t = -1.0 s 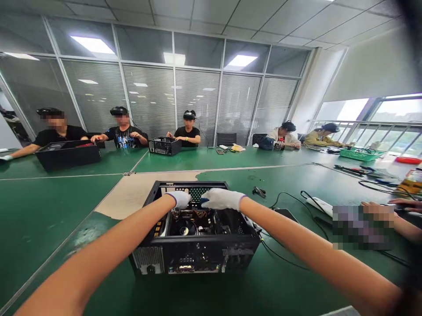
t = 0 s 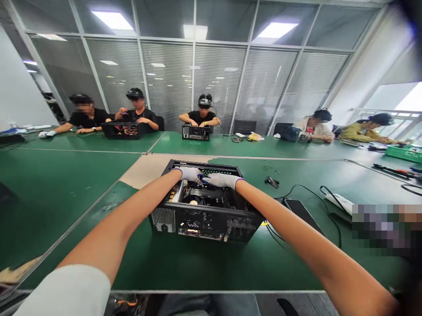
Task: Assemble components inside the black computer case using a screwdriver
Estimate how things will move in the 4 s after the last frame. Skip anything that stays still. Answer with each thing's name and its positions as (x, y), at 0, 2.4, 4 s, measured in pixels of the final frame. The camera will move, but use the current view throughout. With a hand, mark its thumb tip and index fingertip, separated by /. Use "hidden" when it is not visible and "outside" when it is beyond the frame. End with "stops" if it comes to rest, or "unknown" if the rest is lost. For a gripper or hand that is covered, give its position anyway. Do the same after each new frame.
black computer case: (204, 204) (35, 173) (35, 173)
black computer case: (196, 133) (181, 166) (205, 206)
left hand: (201, 186)/(200, 182) (176, 222)/(177, 224) (201, 182)/(199, 179)
right hand: (203, 181)/(204, 181) (185, 174)/(191, 170) (207, 178)/(209, 181)

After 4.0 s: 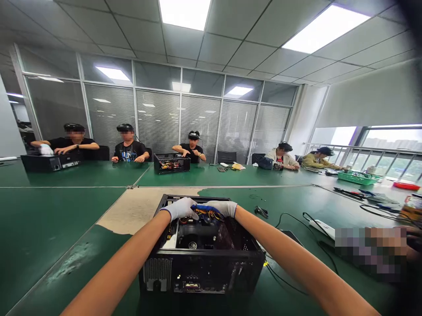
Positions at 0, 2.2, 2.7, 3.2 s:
black computer case: (201, 250) (96, 204) hidden hidden
right hand: (202, 216)/(205, 219) (171, 253)/(176, 253) unknown

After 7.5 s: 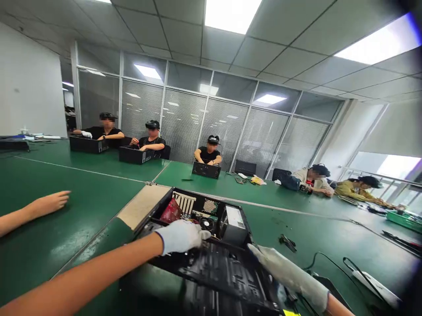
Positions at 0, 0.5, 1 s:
black computer case with red card: (201, 255) (102, 200) (102, 200)
left hand: (197, 240)/(200, 238) (237, 280)/(241, 267) (212, 248)/(215, 240)

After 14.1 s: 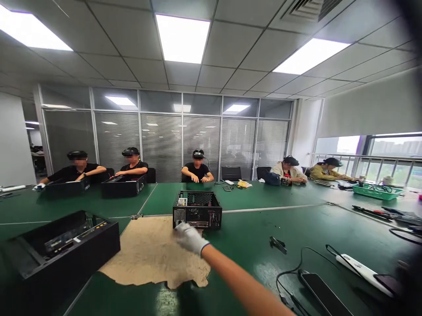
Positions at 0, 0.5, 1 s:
black computer case: (197, 211) (197, 208) (202, 224)
right hand: (177, 240)/(176, 231) (197, 214)/(198, 206) (200, 250)/(200, 243)

